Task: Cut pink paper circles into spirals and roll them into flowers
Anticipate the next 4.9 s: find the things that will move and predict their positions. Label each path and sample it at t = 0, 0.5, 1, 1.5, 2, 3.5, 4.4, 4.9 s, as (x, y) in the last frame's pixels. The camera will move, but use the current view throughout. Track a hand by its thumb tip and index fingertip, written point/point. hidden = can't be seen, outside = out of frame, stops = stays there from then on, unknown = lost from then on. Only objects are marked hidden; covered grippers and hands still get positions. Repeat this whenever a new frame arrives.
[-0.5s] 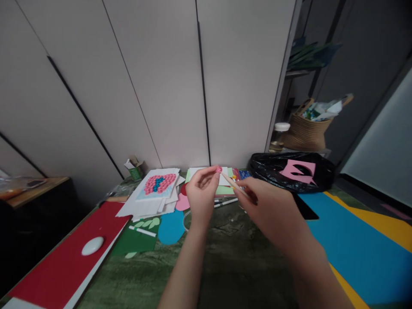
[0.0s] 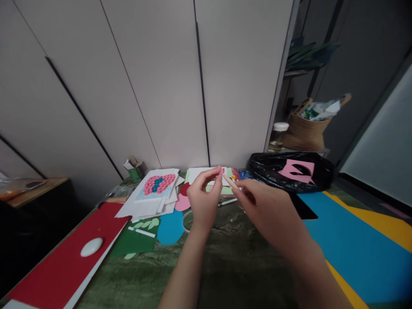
small rolled pink paper flower: (222, 171) (221, 170) (220, 171) (232, 179) (231, 178) (233, 176) (231, 177) (230, 178)
thin wooden stick: (238, 189) (236, 186) (242, 198) (248, 179) (246, 178) (255, 174) (254, 182) (258, 176)
left hand: (221, 176)/(221, 170) (221, 176)/(221, 169) (220, 176)/(218, 168) (231, 183)/(227, 175) (234, 181)/(227, 174) (231, 178)/(230, 173) (229, 181)/(223, 170) (227, 179)/(224, 173)
right hand: (236, 190)/(237, 195) (238, 187)/(235, 198) (240, 187)/(226, 177) (228, 185)/(226, 173) (230, 181)/(224, 171) (233, 178)/(231, 168) (235, 178)/(231, 176) (232, 179)/(232, 176)

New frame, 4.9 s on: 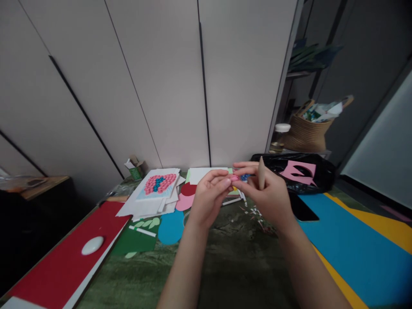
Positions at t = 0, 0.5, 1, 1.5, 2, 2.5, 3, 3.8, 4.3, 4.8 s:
thin wooden stick: (261, 177) (265, 175) (272, 176) (267, 178) (264, 178) (262, 177) (270, 176) (259, 175) (253, 177) (236, 184)
left hand: (230, 180)/(227, 173) (234, 182)/(229, 174) (241, 183)/(236, 178) (234, 180)/(228, 174) (234, 181)/(230, 172) (236, 182)/(231, 172) (240, 183)/(239, 178) (235, 178)/(231, 171) (231, 177)/(227, 173) (222, 179)/(218, 179)
right hand: (236, 180)/(235, 176) (236, 180)/(236, 171) (239, 181)/(238, 174) (238, 180)/(238, 174) (241, 179)/(238, 177) (238, 182)/(236, 173) (241, 183)/(238, 177) (240, 177)/(233, 167) (236, 177)/(230, 168) (227, 179)/(222, 170)

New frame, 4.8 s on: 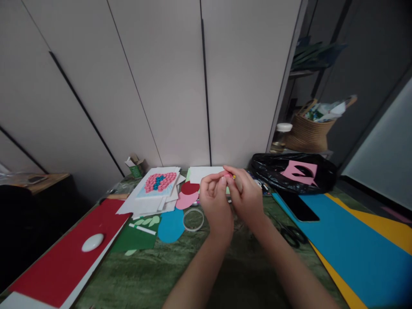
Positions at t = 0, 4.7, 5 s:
thin wooden stick: (238, 183) (282, 216) (282, 216)
pink paper circle: (187, 199) (211, 176) (220, 184)
black-handled scissors: (288, 231) (281, 220) (268, 210)
left hand: (224, 178)/(219, 178) (207, 171)/(203, 169) (217, 177)/(213, 179)
right hand: (228, 178)/(223, 169) (260, 198)/(260, 195) (269, 198)/(270, 199)

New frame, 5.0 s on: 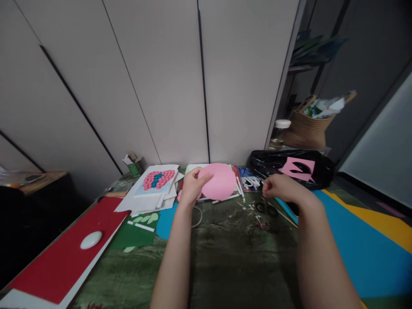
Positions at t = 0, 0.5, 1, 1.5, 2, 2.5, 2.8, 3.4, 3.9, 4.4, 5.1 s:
pink paper circle: (217, 181) (232, 208) (231, 199) (220, 178) (204, 165) (207, 165) (210, 166) (211, 164) (208, 164) stops
black-handled scissors: (265, 206) (241, 192) (232, 172) (252, 160) (249, 183) (242, 183) (242, 181) (244, 179) (240, 179) stops
left hand: (213, 174)/(210, 176) (233, 200)/(229, 199) (227, 188)/(220, 188) (216, 173)/(214, 173) (196, 162)/(195, 159) (198, 166)/(196, 158) (199, 167)/(196, 160) (202, 169)/(198, 161) (198, 170)/(193, 162) stops
right hand: (266, 194)/(267, 195) (247, 171)/(247, 170) (232, 186)/(227, 186) (247, 167)/(242, 170) (248, 186)/(253, 196) (243, 189)/(247, 199) (241, 188)/(244, 197) (242, 184)/(246, 194) (238, 185)/(244, 196) stops

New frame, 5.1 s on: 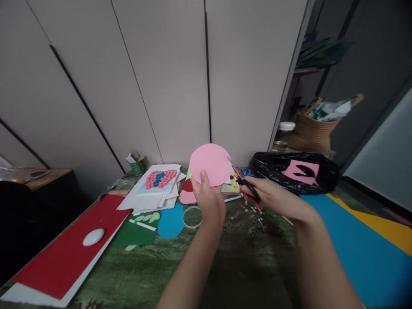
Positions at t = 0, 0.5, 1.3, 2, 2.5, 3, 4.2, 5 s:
left hand: (201, 170)/(197, 162) (200, 168)/(197, 160) (220, 170)/(205, 162) (219, 170)/(203, 162) (218, 169)/(204, 161) stops
right hand: (244, 186)/(247, 198) (243, 186)/(247, 198) (239, 184)/(245, 191) (244, 183)/(245, 191) (244, 182)/(244, 191) stops

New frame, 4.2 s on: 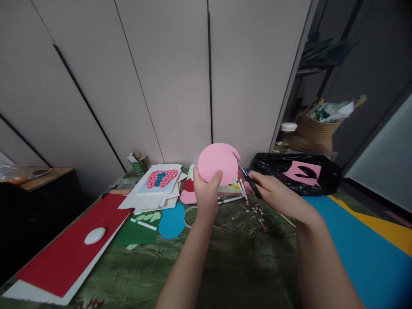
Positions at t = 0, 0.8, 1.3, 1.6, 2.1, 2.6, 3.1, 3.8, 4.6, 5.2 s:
left hand: (221, 170)/(209, 164) (218, 168)/(207, 164) (216, 169)/(205, 162) (219, 171)/(209, 163) (217, 170)/(208, 163) (215, 169)/(205, 162) (212, 169)/(203, 162) (214, 172)/(207, 162) (212, 172)/(204, 162) (210, 172)/(204, 161)

